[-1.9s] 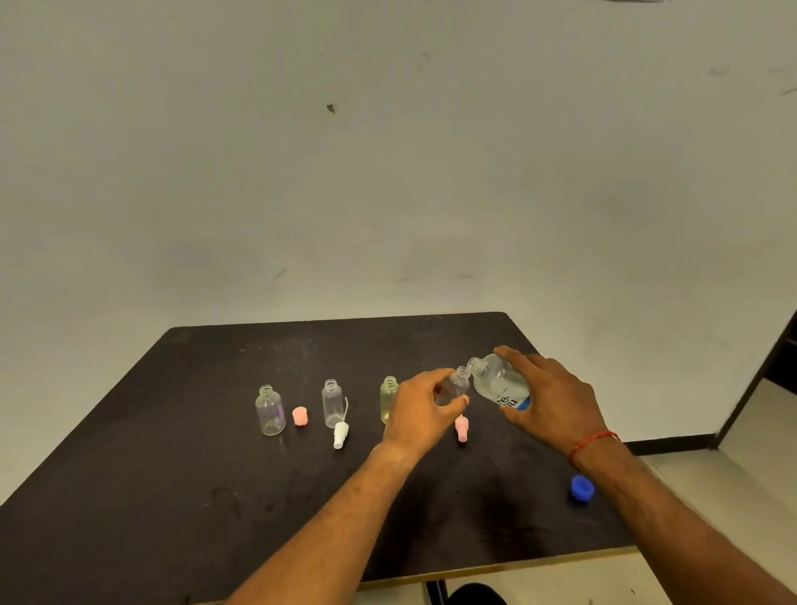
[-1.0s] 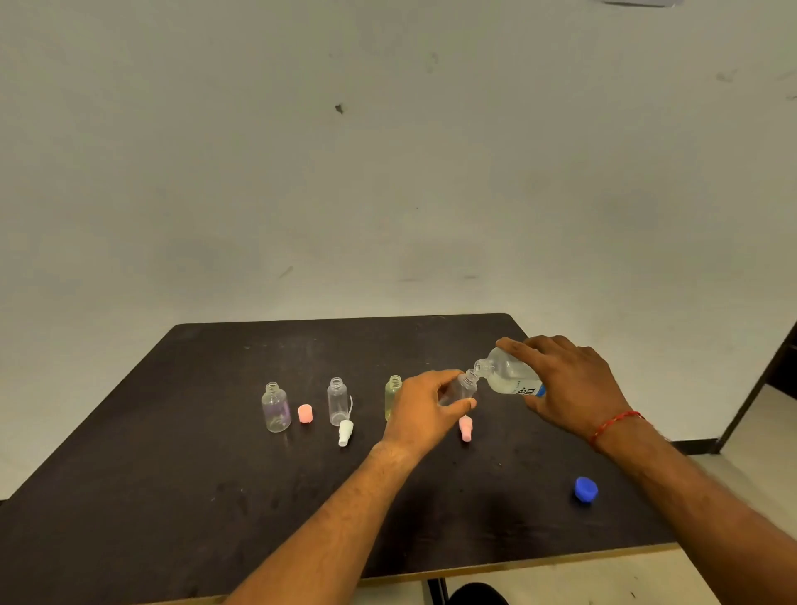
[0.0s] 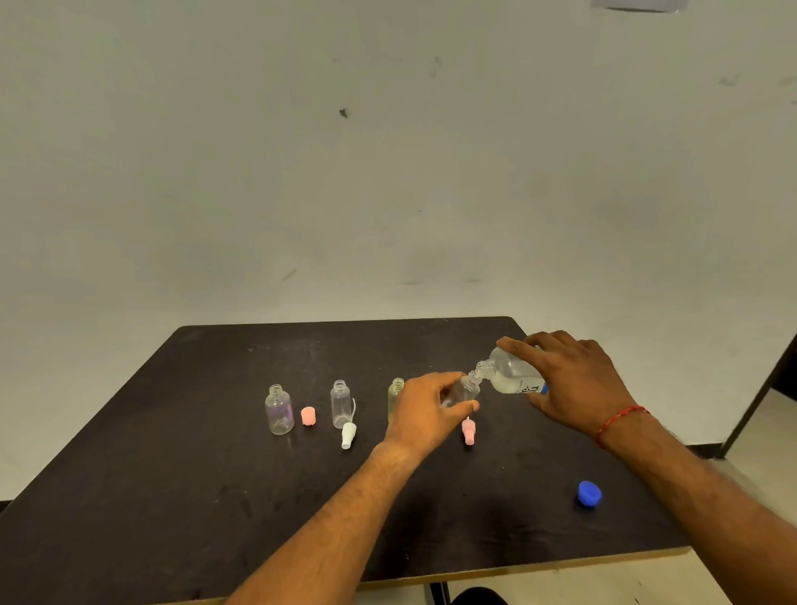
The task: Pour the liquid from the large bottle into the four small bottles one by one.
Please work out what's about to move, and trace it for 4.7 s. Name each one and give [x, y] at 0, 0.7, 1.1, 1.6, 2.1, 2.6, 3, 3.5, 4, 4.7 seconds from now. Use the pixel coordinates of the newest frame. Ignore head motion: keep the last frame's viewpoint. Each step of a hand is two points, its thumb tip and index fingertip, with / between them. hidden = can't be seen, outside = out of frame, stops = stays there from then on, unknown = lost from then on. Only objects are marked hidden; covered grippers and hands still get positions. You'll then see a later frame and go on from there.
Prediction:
large clear bottle with blue label: [516, 372] [516, 370] [517, 371] [520, 372] [525, 384] [538, 416] [536, 422] [527, 426] [505, 422] [485, 387]
small yellow bottle: [395, 398] [395, 398] [395, 398] [395, 398] [395, 398] [395, 398] [395, 398] [395, 398] [398, 398] [424, 383]
left hand: [477, 399]/[473, 381] [478, 398]/[473, 378] [478, 399]/[474, 378] [481, 400]/[478, 383] [481, 399]/[474, 378] [464, 403]/[454, 393] [464, 404]/[454, 388] [434, 385]/[432, 382] [412, 407]/[400, 395] [433, 393]/[428, 373]
right hand: [523, 399]/[505, 337] [526, 400]/[506, 339] [527, 400]/[507, 339] [528, 395]/[511, 337] [516, 408]/[525, 352] [515, 425]/[548, 383] [514, 433]/[548, 389] [504, 439]/[537, 392] [483, 437]/[516, 388] [472, 416]/[484, 355]

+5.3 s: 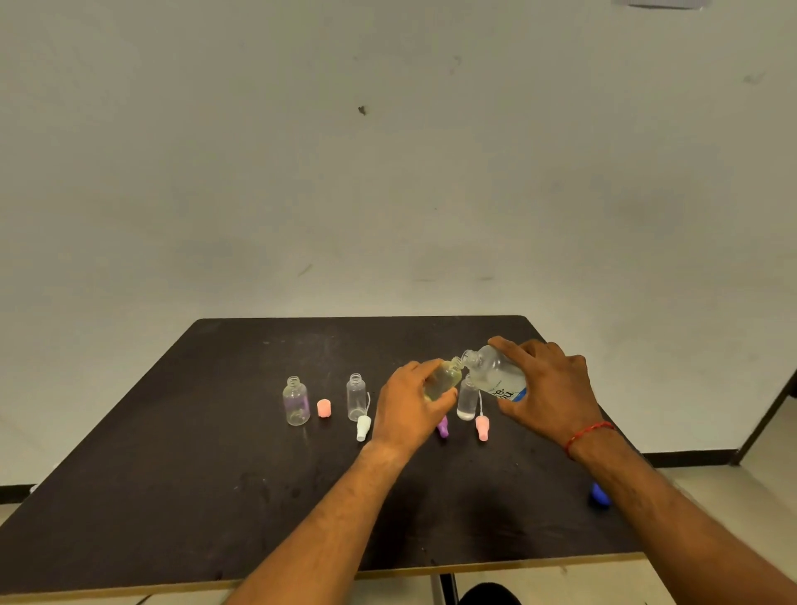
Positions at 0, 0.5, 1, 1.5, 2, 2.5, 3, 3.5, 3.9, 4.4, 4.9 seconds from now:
large clear bottle with blue label: [498, 374] [498, 368] [495, 363] [494, 361] [494, 361] [495, 362] [495, 362] [495, 362] [496, 362] [497, 368] [515, 398]
small yellow bottle: [443, 378] [440, 376] [437, 379] [436, 379] [437, 380] [436, 382] [436, 383] [436, 384] [437, 384] [439, 383] [416, 389]
left hand: [452, 386]/[446, 364] [449, 385]/[439, 357] [447, 388]/[438, 361] [446, 389]/[438, 362] [447, 390]/[441, 365] [448, 391]/[438, 364] [446, 392]/[440, 366] [449, 393]/[440, 364] [449, 392]/[440, 363] [450, 392]/[447, 368] [429, 395]/[418, 386]
right hand: [495, 399]/[495, 339] [497, 387]/[491, 328] [502, 384]/[484, 327] [500, 379]/[481, 324] [502, 378]/[480, 324] [501, 378]/[478, 321] [501, 377]/[477, 323] [501, 378]/[477, 325] [502, 375]/[477, 324] [501, 385]/[483, 327] [494, 409]/[518, 360]

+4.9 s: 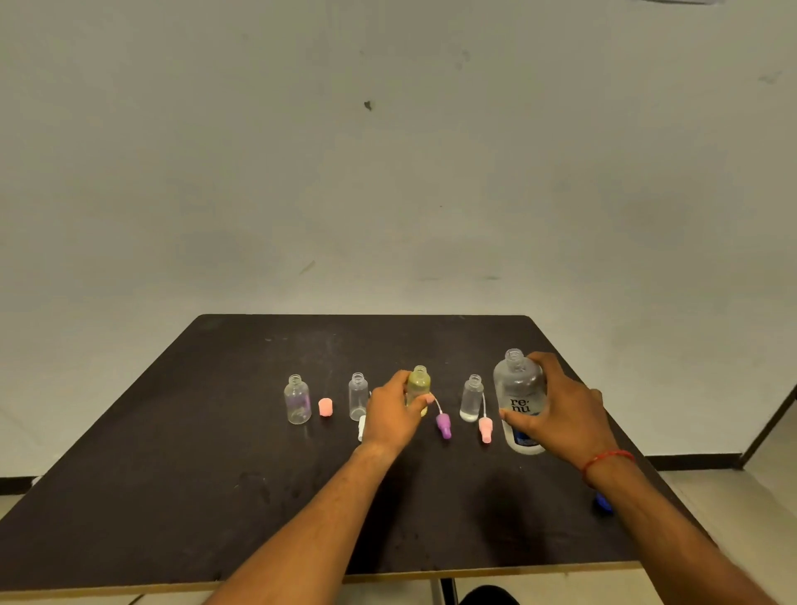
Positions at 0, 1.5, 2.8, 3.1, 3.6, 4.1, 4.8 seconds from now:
large clear bottle with blue label: [521, 400] [490, 414] [433, 381] [431, 378] [438, 375] [440, 370] [441, 366]
small clear bottle: [357, 395] [358, 390] [359, 382] [370, 387] [376, 391] stops
left hand: [432, 396]/[421, 386] [373, 390]/[341, 372] [375, 387]/[365, 360] [385, 390]/[376, 361] [391, 393]/[382, 365] [396, 396]/[385, 366] [399, 395]/[385, 365]
right hand: [498, 412]/[524, 362] [466, 431]/[495, 373] [423, 406]/[430, 344] [426, 400]/[424, 338] [440, 392]/[421, 333] [446, 386]/[418, 327] [450, 382]/[418, 325]

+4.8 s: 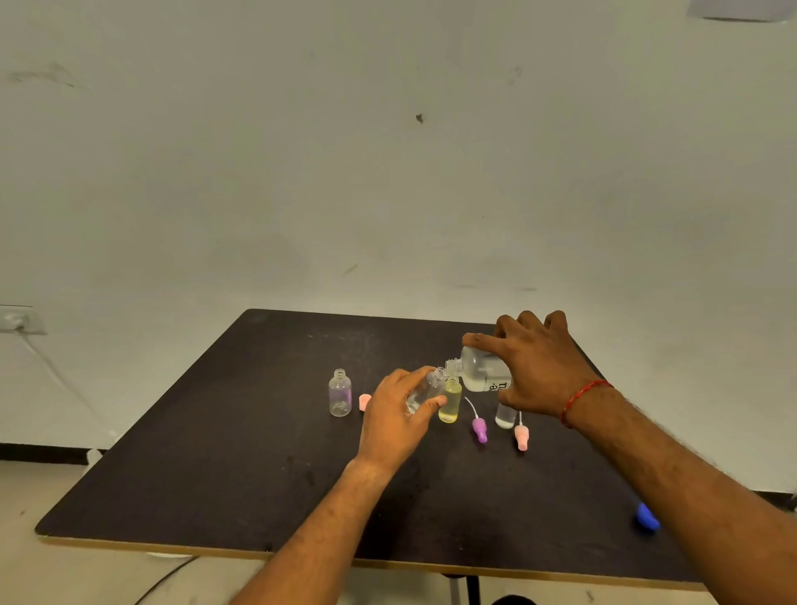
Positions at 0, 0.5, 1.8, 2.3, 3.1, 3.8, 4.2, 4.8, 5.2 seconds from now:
large clear bottle with blue label: [486, 368] [485, 368] [496, 393] [505, 426] [492, 425] [474, 420] [461, 416] [425, 384] [415, 378]
small clear bottle: [426, 389] [425, 389] [422, 384] [402, 385] [405, 396] stops
small bottle with purple label: [340, 393] [340, 393] [340, 393] [340, 393] [340, 393] [339, 387] [330, 382] [353, 396] [357, 393]
left hand: [442, 393]/[428, 365] [441, 394]/[428, 366] [437, 392]/[427, 364] [415, 389]/[404, 378] [419, 407]/[401, 378] [362, 391]/[327, 368] [346, 383]/[327, 366] [375, 401]/[347, 376] [379, 402]/[359, 374]
right hand: [494, 385]/[464, 328] [492, 384]/[462, 327] [480, 410]/[490, 352] [480, 428]/[506, 374] [470, 431]/[495, 376] [450, 429]/[477, 370] [440, 425]/[461, 364] [415, 411]/[423, 355] [411, 403]/[407, 340]

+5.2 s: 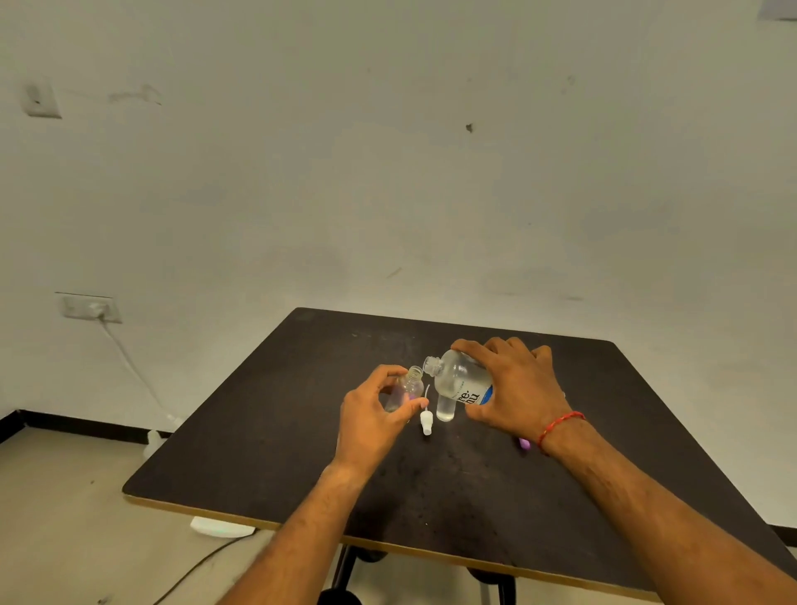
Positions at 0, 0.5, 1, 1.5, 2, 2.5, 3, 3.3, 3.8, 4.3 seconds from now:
large clear bottle with blue label: [463, 378] [470, 375] [470, 370] [467, 369] [467, 367] [465, 367] [464, 367] [462, 367] [464, 369] [482, 402]
right hand: [459, 402]/[457, 341] [470, 394]/[456, 336] [474, 388]/[453, 330] [478, 382]/[448, 332] [480, 382]/[448, 331] [476, 383]/[444, 331] [473, 382]/[442, 330] [473, 380]/[440, 331] [477, 383]/[444, 331] [462, 409]/[485, 363]

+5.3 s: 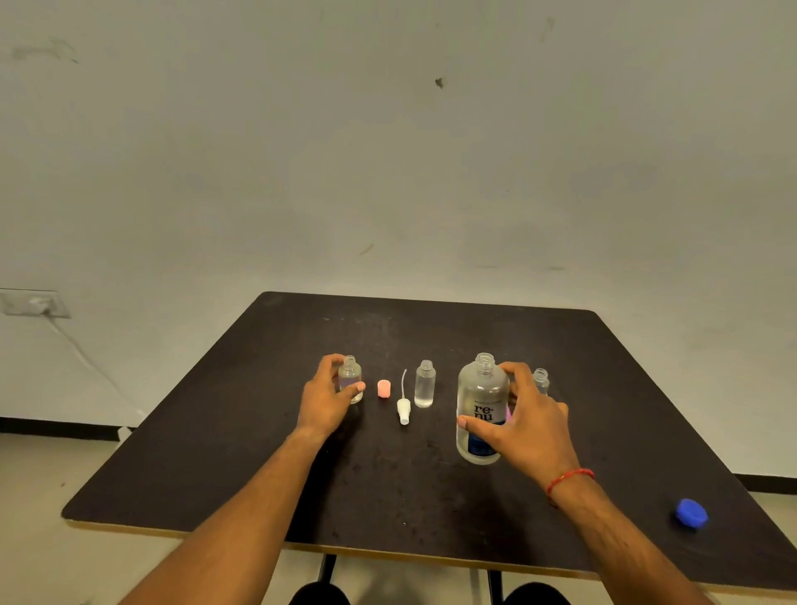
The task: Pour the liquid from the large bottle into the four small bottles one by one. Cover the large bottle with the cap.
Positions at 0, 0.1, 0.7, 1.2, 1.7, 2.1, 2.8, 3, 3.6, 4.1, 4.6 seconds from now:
large clear bottle with blue label: [482, 408] [486, 408] [543, 424] [621, 439] [643, 446] [637, 445] stops
blue cap: [691, 513] [691, 513] [691, 513] [692, 512] [693, 512] [693, 511] [682, 392] [671, 396] stops
left hand: [362, 387]/[346, 362] [362, 384]/[336, 355] [420, 399]/[420, 395] [520, 439]/[523, 434] [621, 478]/[594, 421] [649, 484]/[620, 423] [644, 484]/[622, 427] [646, 483]/[622, 425] [645, 482]/[623, 425] [646, 481]/[626, 426] [648, 482]/[630, 427]
right hand: [456, 419]/[493, 371] [460, 418]/[496, 371] [517, 431]/[557, 384] [595, 443]/[639, 402] [613, 455]/[664, 409] [663, 526]/[665, 487] [666, 398]/[672, 380] [651, 401]/[666, 388] [643, 403]/[662, 365] [639, 397]/[667, 370] [635, 394]/[656, 383]

